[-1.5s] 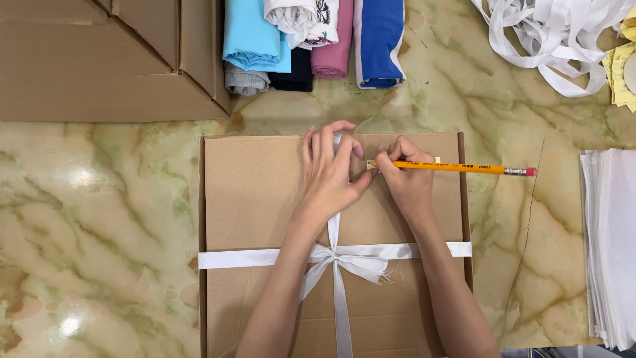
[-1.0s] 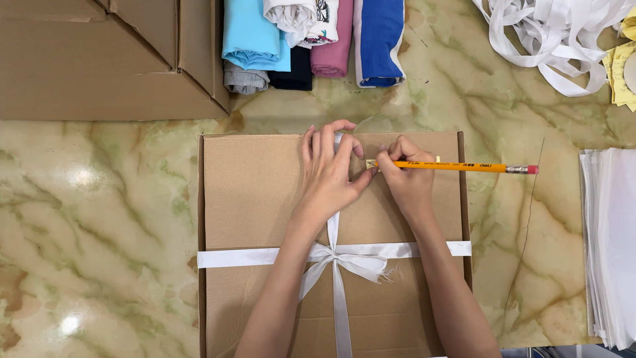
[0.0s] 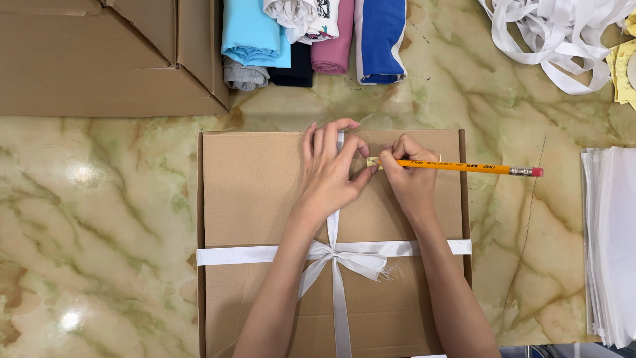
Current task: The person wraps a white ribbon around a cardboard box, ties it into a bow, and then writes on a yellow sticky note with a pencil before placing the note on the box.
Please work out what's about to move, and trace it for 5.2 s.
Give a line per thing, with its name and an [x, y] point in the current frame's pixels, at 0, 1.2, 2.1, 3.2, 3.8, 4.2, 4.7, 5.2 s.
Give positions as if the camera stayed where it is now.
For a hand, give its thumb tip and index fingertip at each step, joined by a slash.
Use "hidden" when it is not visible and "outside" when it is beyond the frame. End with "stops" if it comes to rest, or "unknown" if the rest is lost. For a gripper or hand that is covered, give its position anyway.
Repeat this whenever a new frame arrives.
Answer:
yellow pencil with pink eraser: [458, 167] [468, 167] [468, 169] [469, 170] [472, 173] [488, 180] [480, 171] [483, 174]
right hand: [389, 150]/[399, 169] [396, 153]/[406, 168] [396, 150]/[408, 168] [399, 150]/[410, 169] [401, 153]/[412, 169] [414, 152]/[424, 169] [408, 153]/[419, 170] [412, 148]/[423, 169]

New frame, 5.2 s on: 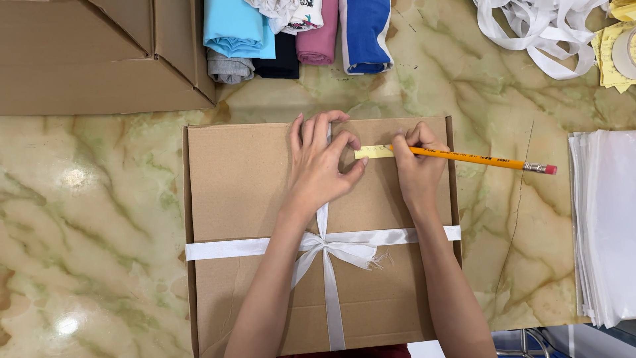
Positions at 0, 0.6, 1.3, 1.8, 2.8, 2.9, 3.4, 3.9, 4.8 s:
yellow pencil with pink eraser: [470, 158] [478, 158] [479, 158] [478, 158] [486, 161] [489, 158] [489, 161] [494, 162] [500, 163]
right hand: [400, 135]/[411, 156] [405, 142]/[415, 157] [407, 143]/[418, 157] [408, 142]/[419, 157] [418, 141]/[429, 155] [420, 141]/[431, 156] [420, 143]/[430, 156] [425, 144]/[433, 156] [429, 144]/[437, 157]

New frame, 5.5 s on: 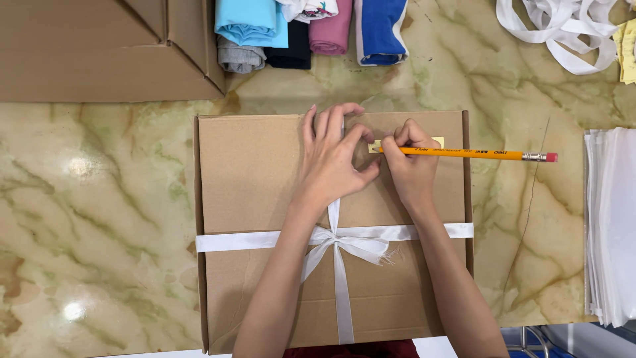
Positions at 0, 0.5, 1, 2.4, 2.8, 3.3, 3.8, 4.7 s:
yellow pencil with pink eraser: [465, 153] [460, 157] [466, 161] [483, 156] [476, 157] [479, 156] [481, 159] [499, 155]
left hand: [378, 166]/[366, 144] [377, 165]/[366, 145] [377, 165]/[366, 145] [377, 161]/[364, 146] [377, 158]/[365, 144] [378, 157]/[366, 145] [377, 157]/[366, 145] [385, 162]/[383, 154]
right hand: [389, 136]/[400, 154] [386, 134]/[397, 156] [391, 135]/[400, 156] [404, 133]/[416, 154] [398, 129]/[411, 153] [404, 136]/[415, 154] [405, 134]/[416, 155] [419, 134]/[429, 153]

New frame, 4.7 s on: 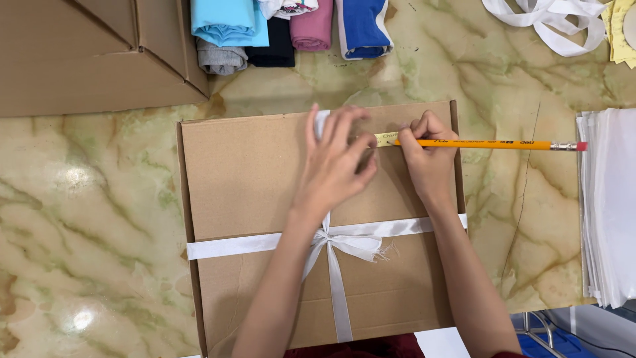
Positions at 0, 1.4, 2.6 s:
left hand: [372, 157]/[369, 150] [371, 148]/[376, 145] [372, 147]/[375, 136]

